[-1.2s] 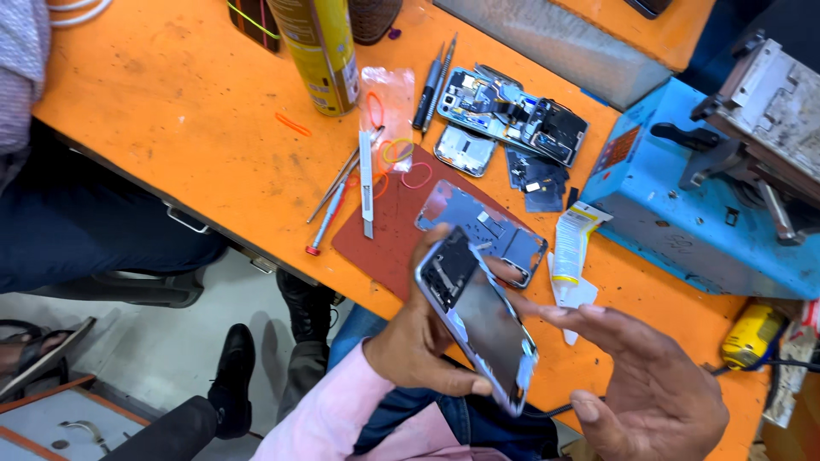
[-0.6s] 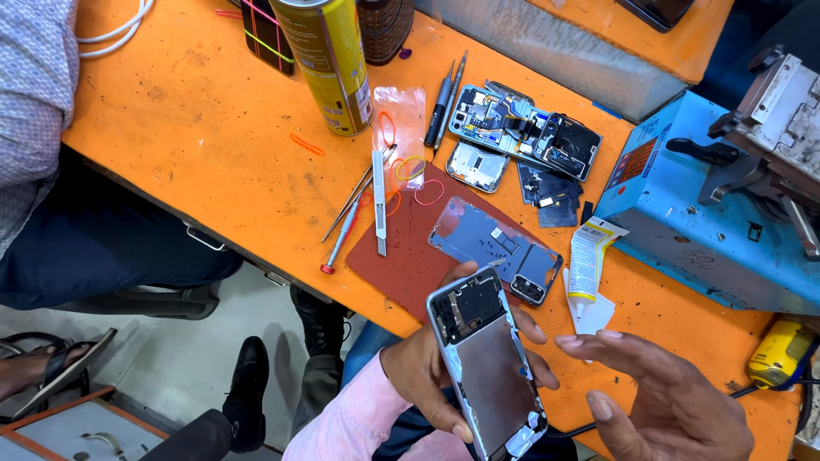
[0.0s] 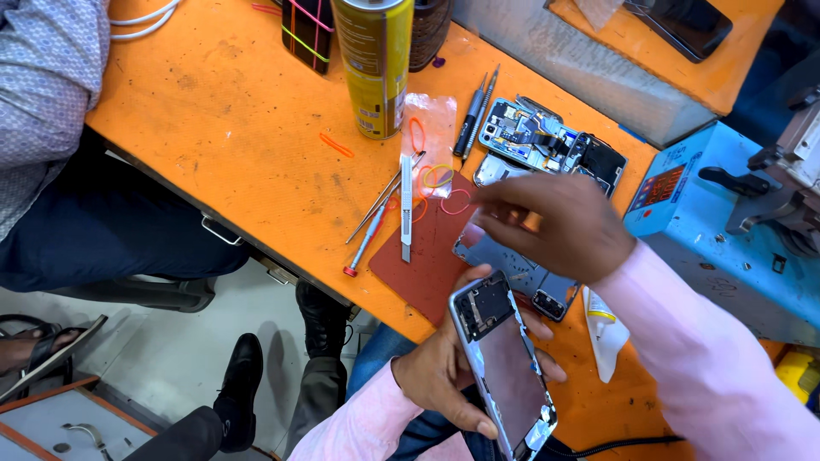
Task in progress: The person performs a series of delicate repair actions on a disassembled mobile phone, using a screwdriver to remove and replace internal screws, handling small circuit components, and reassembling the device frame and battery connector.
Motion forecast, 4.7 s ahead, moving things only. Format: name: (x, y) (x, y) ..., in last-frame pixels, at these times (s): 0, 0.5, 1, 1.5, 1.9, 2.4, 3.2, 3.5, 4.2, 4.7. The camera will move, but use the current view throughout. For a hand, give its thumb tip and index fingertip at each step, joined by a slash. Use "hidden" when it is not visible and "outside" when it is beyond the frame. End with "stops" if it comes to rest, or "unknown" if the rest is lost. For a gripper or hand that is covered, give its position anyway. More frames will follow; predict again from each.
opened smartphone frame: (504, 368) (501, 359) (511, 330) (558, 314) (588, 324) (588, 329) (606, 342) (608, 344) (608, 350) (636, 354)
silver utility knife: (406, 207) (401, 219) (642, 281) (658, 357) hidden hidden (667, 365) hidden hidden hidden
left hand: (488, 433)/(490, 265) (491, 431)/(486, 272) (533, 385)/(485, 265) (584, 345)/(568, 300) (597, 344)/(607, 314) (597, 348)/(610, 317) (597, 349)/(636, 333) (601, 349)/(643, 337) (591, 357)/(628, 329) (602, 354)/(651, 329)
right hand: (482, 223)/(476, 198) (416, 219)/(397, 209) (628, 288)/(614, 249) (654, 359)/(646, 342) (660, 352)/(672, 335) (657, 354)/(672, 338) (685, 358)/(707, 357) (685, 352)/(701, 353) (686, 378)/(687, 359) (710, 387)/(730, 368)

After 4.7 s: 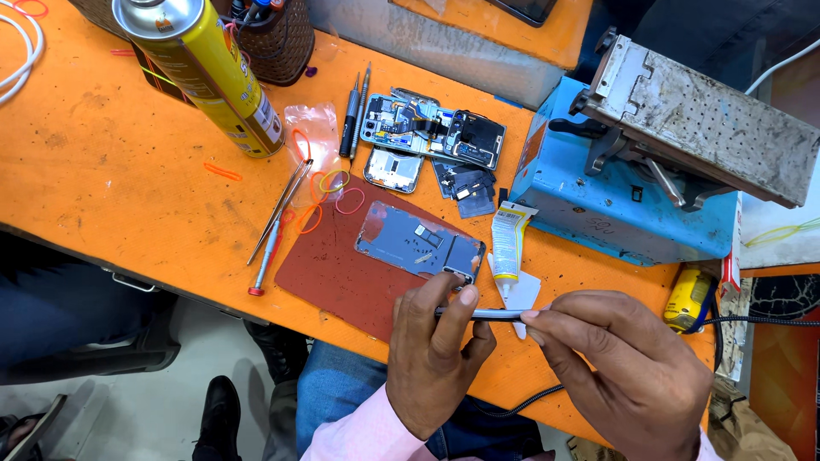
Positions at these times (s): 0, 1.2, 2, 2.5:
left hand: (475, 321)/(468, 289) (480, 318)/(483, 305) (478, 326)/(456, 278) (467, 326)/(452, 282)
right hand: (539, 328)/(542, 308) (536, 329)/(543, 315) (523, 326)/(525, 311) (509, 325)/(514, 307)

